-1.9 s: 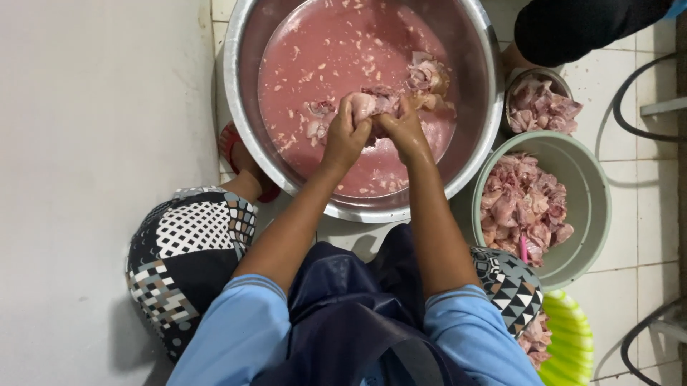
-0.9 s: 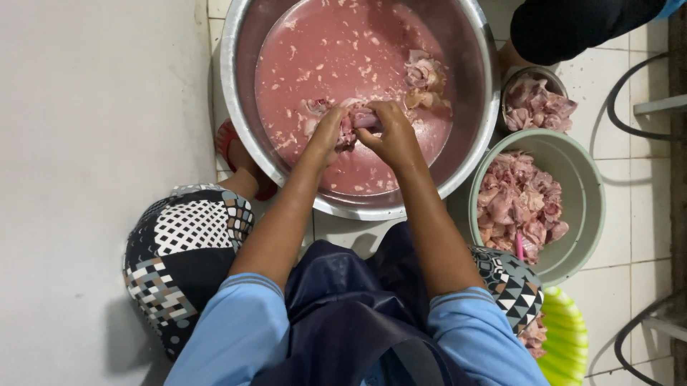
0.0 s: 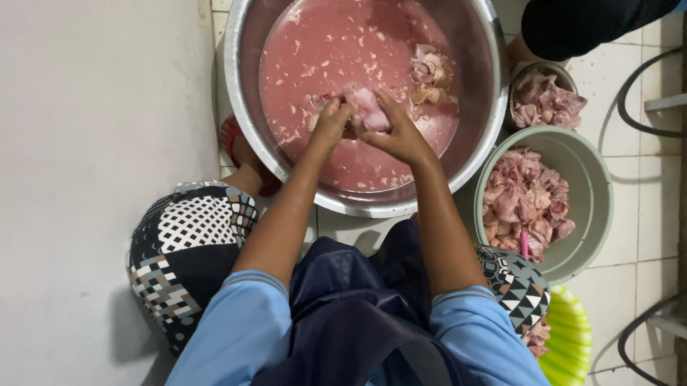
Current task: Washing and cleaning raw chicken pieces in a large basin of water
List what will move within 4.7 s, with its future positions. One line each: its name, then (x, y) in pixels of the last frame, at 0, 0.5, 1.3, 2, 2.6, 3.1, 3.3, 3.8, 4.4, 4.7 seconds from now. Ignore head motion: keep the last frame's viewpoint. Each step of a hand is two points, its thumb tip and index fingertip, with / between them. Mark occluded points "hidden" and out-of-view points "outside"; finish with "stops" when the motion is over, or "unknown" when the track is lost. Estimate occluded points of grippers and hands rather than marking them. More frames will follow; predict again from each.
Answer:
handful of pink raw chicken pieces: (365, 112) (364, 111) (364, 122) (382, 134) (344, 151) (317, 163) (324, 141) (327, 120) (325, 142) (336, 123)
left hand: (355, 105)/(355, 98) (358, 110)/(362, 100) (365, 124)/(356, 113) (333, 111)/(324, 111) (318, 112)/(293, 105) (312, 139)/(302, 129) (320, 121)/(314, 125) (308, 105)/(307, 111) (320, 121)/(315, 130) (327, 104)/(321, 110)
right hand: (365, 135)/(378, 90) (367, 121)/(369, 97) (372, 125)/(368, 111) (385, 120)/(386, 125) (334, 127)/(348, 127) (311, 148)/(318, 154) (330, 130)/(326, 131) (343, 103)/(340, 105) (319, 137)/(323, 137) (340, 117)/(340, 118)

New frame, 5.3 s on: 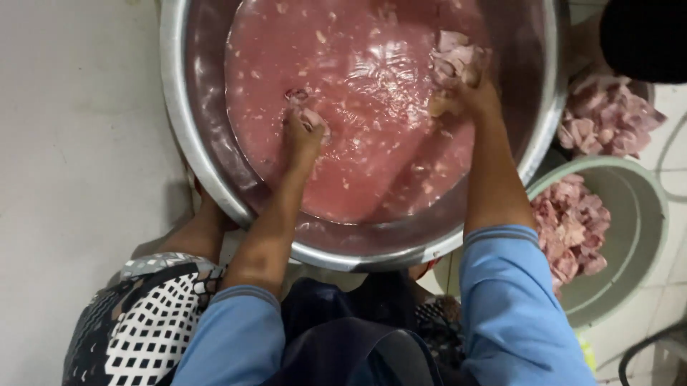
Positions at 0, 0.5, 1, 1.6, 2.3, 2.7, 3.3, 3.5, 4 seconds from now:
clump of raw chicken with yellowish skin: (456, 70) (381, 119) (366, 145) (365, 172) (364, 171) (358, 168) (359, 161) (358, 176) (368, 173)
left hand: (318, 126)/(296, 107) (370, 116)/(345, 96) (366, 132)/(338, 119) (365, 206)/(361, 171) (365, 229)/(362, 180) (346, 181)/(342, 161) (354, 176)/(332, 158) (354, 177)/(339, 173) (352, 185)/(342, 167)
right hand: (453, 83)/(483, 49) (383, 137)/(399, 121) (369, 142)/(387, 123) (367, 206)/(381, 177) (363, 203)/(370, 182) (378, 186)/(375, 174) (351, 189)/(362, 174) (352, 196)/(367, 181) (361, 219)/(367, 169)

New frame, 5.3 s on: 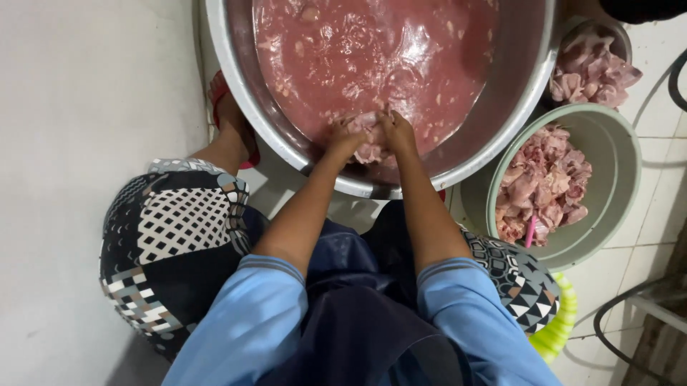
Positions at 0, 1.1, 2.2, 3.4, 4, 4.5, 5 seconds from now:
clump of raw chicken with yellowish skin: (368, 137) (359, 132) (346, 124) (354, 110) (388, 117) (416, 143) (416, 143)
left hand: (371, 136)/(342, 122) (354, 127)/(347, 115) (345, 113)/(327, 98) (355, 105)/(355, 85) (343, 139)/(343, 128) (344, 133)/(344, 111) (309, 67)/(322, 45)
right hand: (372, 115)/(385, 113) (357, 138)/(370, 120) (355, 131)/(369, 109) (353, 111)/(365, 91) (354, 127)/(360, 116) (431, 72)/(433, 66) outside

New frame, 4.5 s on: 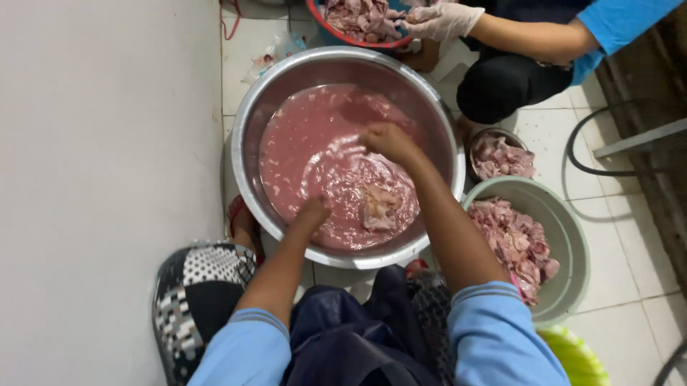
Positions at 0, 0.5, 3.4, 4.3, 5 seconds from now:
clump of raw chicken with yellowish skin: (379, 207) (379, 207) (379, 207) (382, 211) (355, 219)
left hand: (328, 213)/(325, 201) (296, 172)/(302, 160) (302, 173)/(298, 162) (306, 169)/(297, 154) (280, 173)/(272, 159)
right hand: (364, 152)/(366, 151) (453, 283)/(441, 231) unknown

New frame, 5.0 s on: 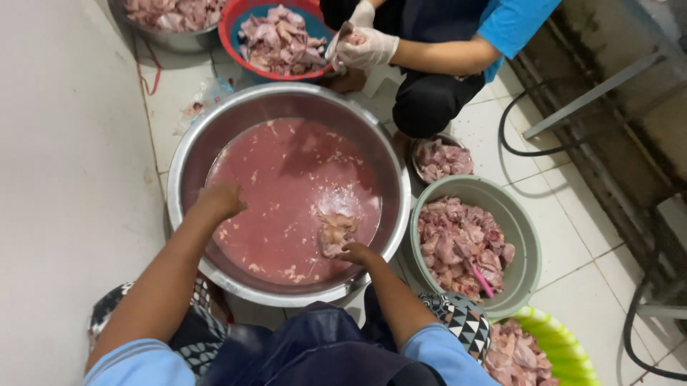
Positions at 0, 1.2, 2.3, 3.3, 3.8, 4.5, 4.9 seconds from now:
clump of raw chicken with yellowish skin: (337, 233) (347, 219) (341, 227) (344, 235) (343, 237) (336, 228) (329, 236)
left hand: (248, 204)/(238, 194) (294, 262)/(291, 254) (297, 256)/(298, 249) (298, 258)/(300, 251) (299, 258)/(300, 252) (321, 236)/(308, 231) (321, 229)/(301, 229)
right hand: (339, 257)/(342, 249) (340, 254)/(352, 229) (340, 214)/(349, 206) (345, 218)/(351, 212) (345, 216)/(347, 212) (343, 225)/(357, 222) (342, 221)/(349, 233)

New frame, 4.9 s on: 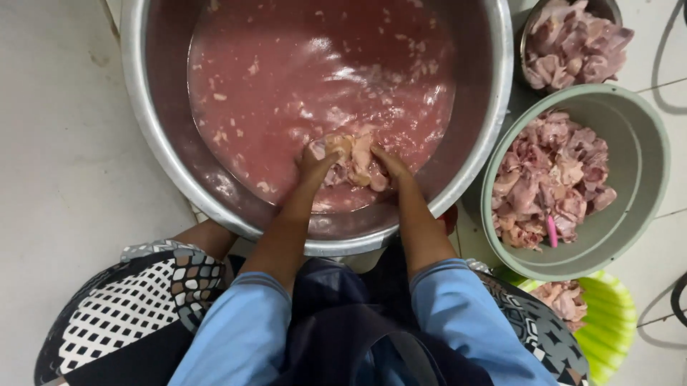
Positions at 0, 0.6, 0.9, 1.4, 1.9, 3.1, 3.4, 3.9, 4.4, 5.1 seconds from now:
clump of raw chicken with yellowish skin: (350, 158) (335, 154) (330, 148) (328, 154) (329, 158) (315, 156) (316, 156) (320, 161) (316, 158) (346, 164)
left hand: (341, 155)/(314, 143) (311, 153)/(292, 147) (312, 156)/(286, 152) (311, 156)/(285, 153) (310, 158)/(284, 156) (306, 157)/(285, 156) (308, 162)/(288, 156) (317, 172)/(277, 145) (313, 172)/(284, 139) (349, 170)/(328, 150)
right hand: (370, 144)/(377, 152) (348, 144)/(355, 136) (333, 136)/(340, 132) (334, 145)/(338, 134) (334, 146)/(341, 130) (326, 164)/(337, 144) (332, 168)/(336, 145) (331, 186)/(339, 170) (332, 183)/(335, 158) (353, 182)/(358, 155)

